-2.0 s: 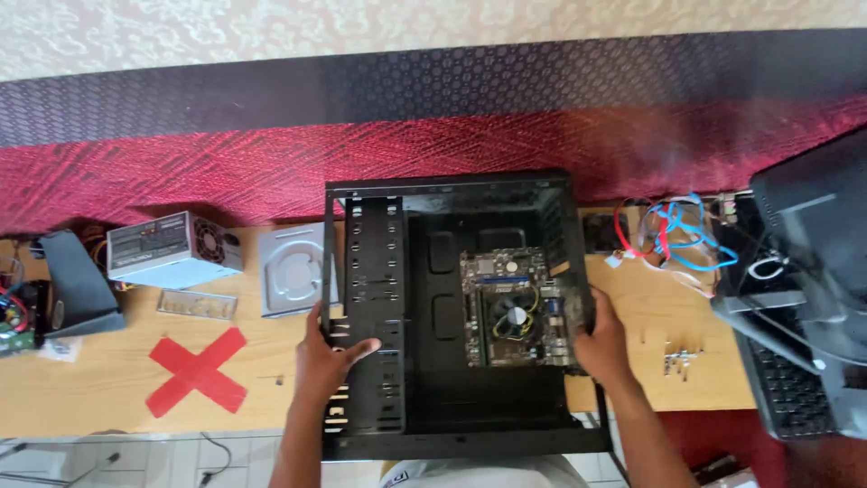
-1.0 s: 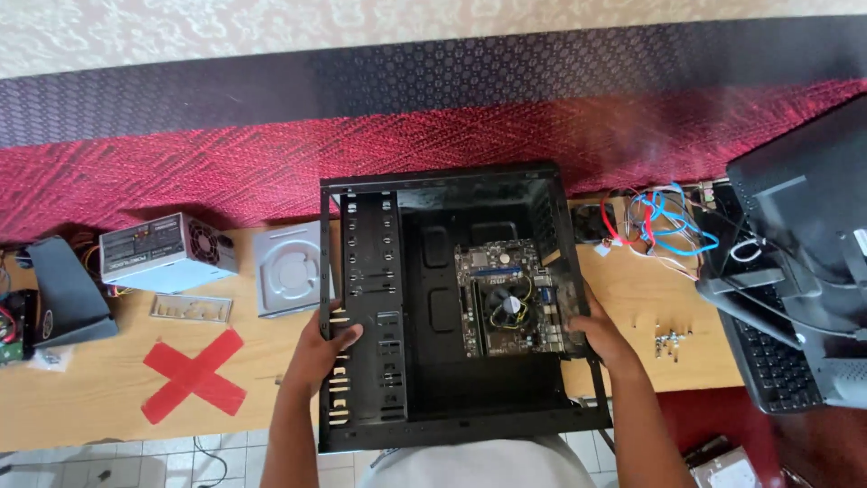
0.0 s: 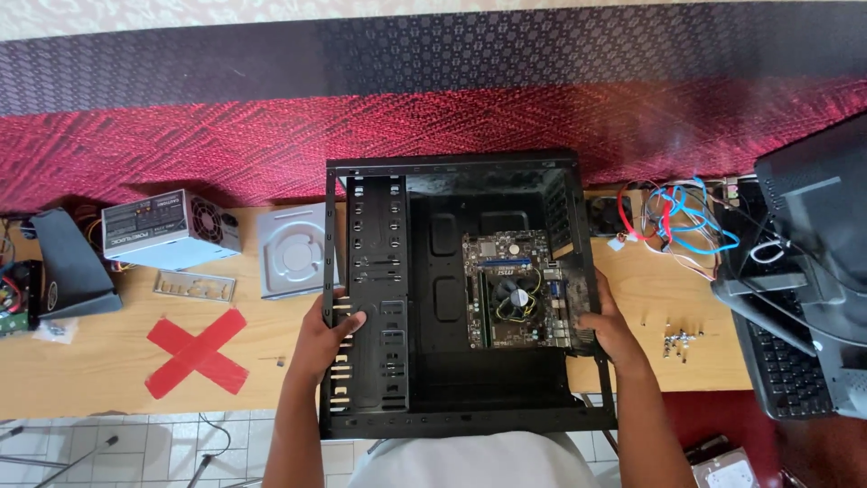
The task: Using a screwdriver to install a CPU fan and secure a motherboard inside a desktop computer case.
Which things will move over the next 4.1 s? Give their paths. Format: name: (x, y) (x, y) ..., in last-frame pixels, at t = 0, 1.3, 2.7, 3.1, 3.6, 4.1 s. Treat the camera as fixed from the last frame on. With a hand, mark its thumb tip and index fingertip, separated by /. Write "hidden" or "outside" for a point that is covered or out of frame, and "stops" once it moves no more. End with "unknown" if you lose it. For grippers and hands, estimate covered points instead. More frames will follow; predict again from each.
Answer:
black square cooling fan: (603, 216) (603, 216) (618, 210) (700, 189) (812, 203) (579, 348)
left hand: (359, 311)/(340, 293) (363, 311)/(342, 293) (364, 315)/(345, 291) (365, 312)/(349, 290) (365, 314)/(345, 291) (377, 344)/(370, 330)
right hand: (578, 324)/(588, 263) (580, 293)/(590, 258) (614, 223)/(622, 211) (722, 220)/(718, 219) (855, 219)/(823, 180) (596, 391)/(617, 352)

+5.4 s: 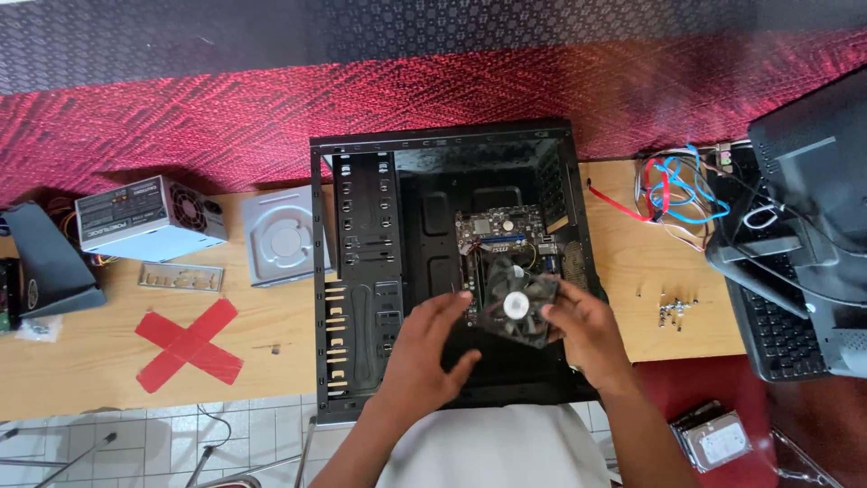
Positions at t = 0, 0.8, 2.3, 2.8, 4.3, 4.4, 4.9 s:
black square cooling fan: (518, 304) (352, 304) (467, 307) (500, 316) (503, 301) (504, 300) (487, 310)
screwdriver with dark green handle: (605, 302) (605, 302) (605, 302) (593, 274) (725, 290) (708, 280) (643, 269)
left hand: (476, 352)/(466, 297) (384, 355)/(299, 266) (480, 337)/(450, 281) (498, 343)/(497, 283) (511, 331)/(487, 271) (515, 330)/(484, 272) (497, 334)/(478, 275)
right hand: (544, 309)/(539, 280) (543, 320)/(529, 305) (624, 237)/(618, 235) (588, 292)/(590, 266) (676, 302)/(696, 305) (653, 294)/(676, 291) (605, 287)/(619, 279)

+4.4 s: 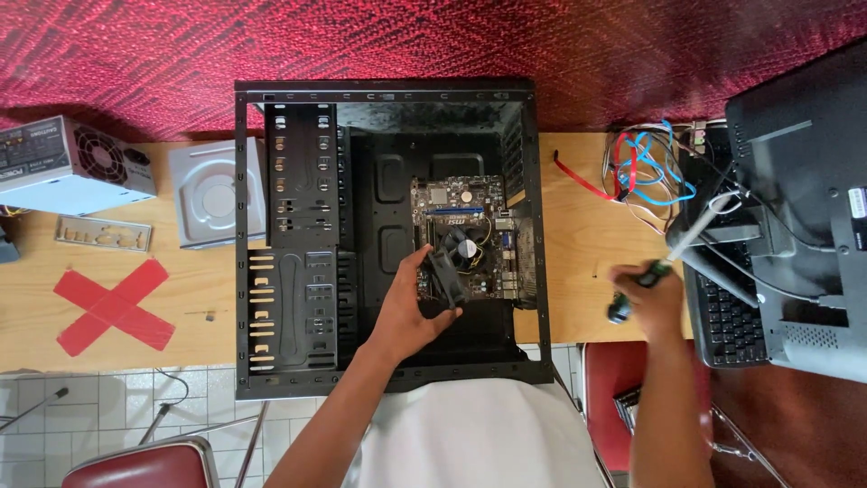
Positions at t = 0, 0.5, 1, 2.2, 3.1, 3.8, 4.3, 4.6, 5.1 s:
black square cooling fan: (446, 278) (429, 287) (434, 289) (435, 326) (435, 326) (440, 299) (443, 282) (429, 256) (499, 225)
screwdriver with dark green handle: (664, 266) (599, 251) (564, 288) (533, 322) (540, 329) (604, 283) (614, 286) (621, 283) (663, 282)
small metal screw: hidden hidden (516, 308) (446, 306) (449, 314) (616, 201) (654, 199) (671, 198) (728, 189)
left hand: (455, 311)/(428, 247) (438, 313)/(422, 249) (448, 306)/(430, 261) (438, 315)/(437, 301) (449, 323)/(444, 286) (461, 334)/(414, 280) (443, 324)/(421, 240) (434, 290)/(407, 211) (514, 268)/(500, 192)
right hand: (608, 277)/(632, 275) (559, 267)/(574, 260) (521, 308)/(548, 310) (539, 340)/(530, 302) (553, 345)/(545, 319) (611, 296)/(588, 276) (620, 303)/(596, 280) (625, 302)/(601, 282) (665, 295)/(641, 278)

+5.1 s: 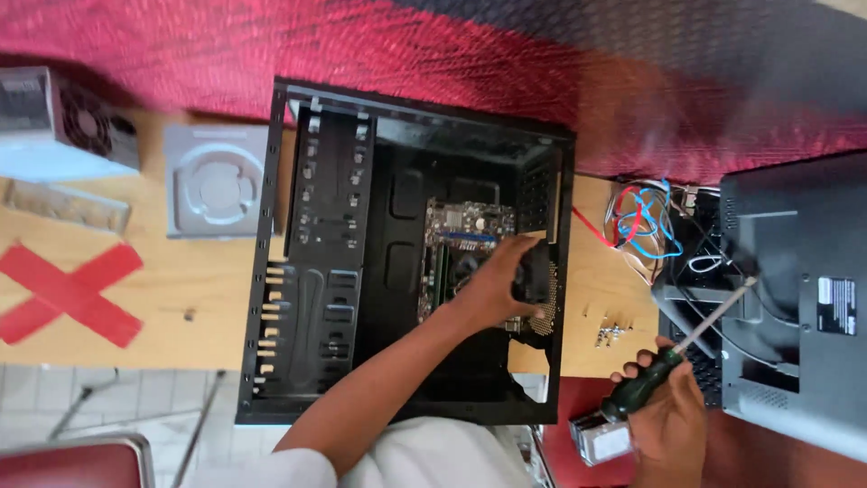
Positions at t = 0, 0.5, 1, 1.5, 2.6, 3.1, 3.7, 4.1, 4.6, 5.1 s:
black square cooling fan: (534, 274) (533, 283) (532, 289) (533, 291) (534, 292) (535, 293) (536, 294) (536, 292) (528, 292) (514, 301)
screwdriver with dark green handle: (679, 350) (694, 340) (689, 331) (685, 328) (663, 320) (658, 316) (637, 313) (629, 323) (643, 291) (632, 284)
small metal screw: (753, 279) (768, 270) (766, 252) (762, 254) (728, 242) (722, 240) (653, 243) (582, 279) (582, 271) (585, 270)
left hand: (543, 317)/(535, 239) (536, 318)/(537, 247) (532, 322)/(538, 258) (530, 324)/(537, 259) (529, 328)/(540, 261) (530, 329)/(541, 263) (535, 328)/(542, 262) (536, 324)/(542, 255) (533, 323)/(538, 258) (515, 326)/(518, 263)
right hand: (683, 365)/(658, 343) (697, 357)/(677, 338) (692, 344)/(670, 327) (685, 343)/(666, 328) (661, 334)/(644, 319) (657, 332)/(642, 317) (630, 335)/(632, 321) (636, 338)/(636, 321) (651, 297)/(651, 281) (641, 291)/(640, 276)

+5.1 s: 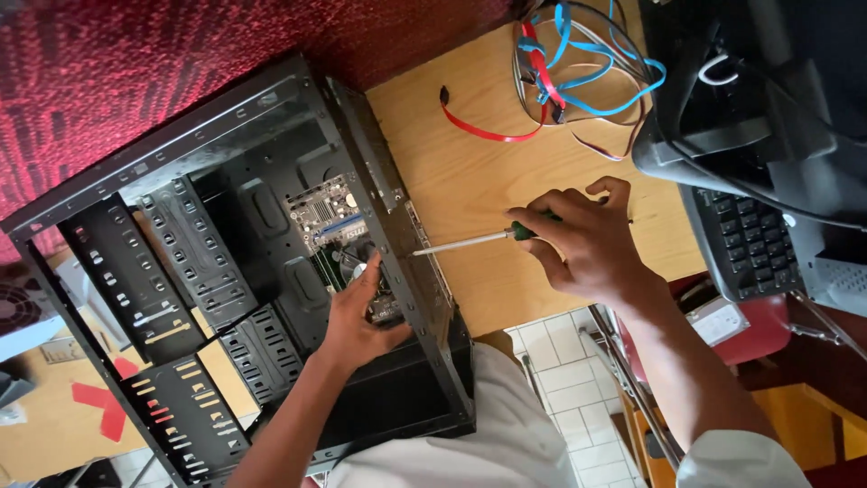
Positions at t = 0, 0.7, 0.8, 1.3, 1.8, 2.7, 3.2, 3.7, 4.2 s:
black square cooling fan: (390, 301) (388, 301) (387, 301) (385, 296) (376, 309) (375, 311) stops
left hand: (408, 325)/(371, 257) (414, 324)/(373, 254) (419, 326)/(374, 252) (416, 322)/(376, 251) (405, 337)/(357, 255) (407, 343)/(355, 259) (397, 350)/(356, 269) stops
right hand: (521, 237)/(511, 217) (519, 226)/(507, 207) (517, 226)/(504, 205) (533, 243)/(515, 217) (522, 231)/(502, 203) (532, 252)/(507, 216) (542, 245)/(516, 207) (541, 246)/(517, 217) (533, 242)/(514, 205)

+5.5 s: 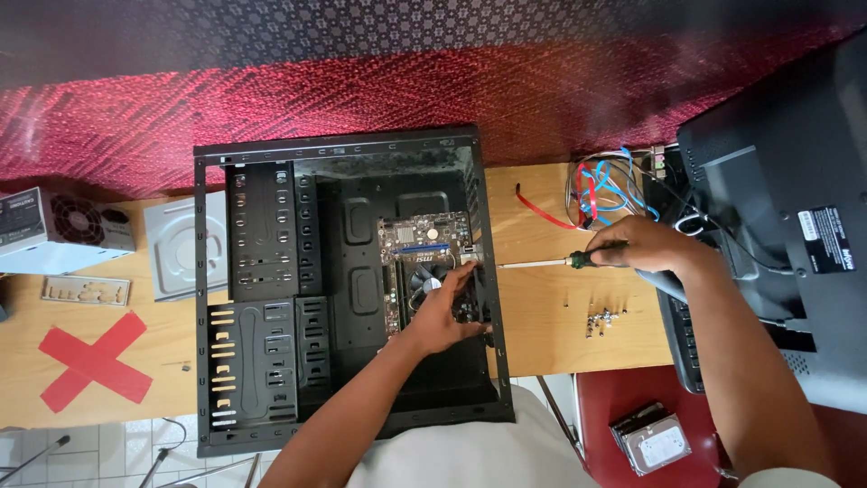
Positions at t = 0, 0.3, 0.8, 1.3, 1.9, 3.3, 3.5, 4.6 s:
right hand: (598, 259)/(588, 259) (596, 284)/(585, 251) (595, 268)/(587, 250) (597, 287)/(576, 230) (595, 264)/(581, 255) (602, 280)/(590, 241) (600, 263)/(592, 238) (599, 267)/(602, 268)

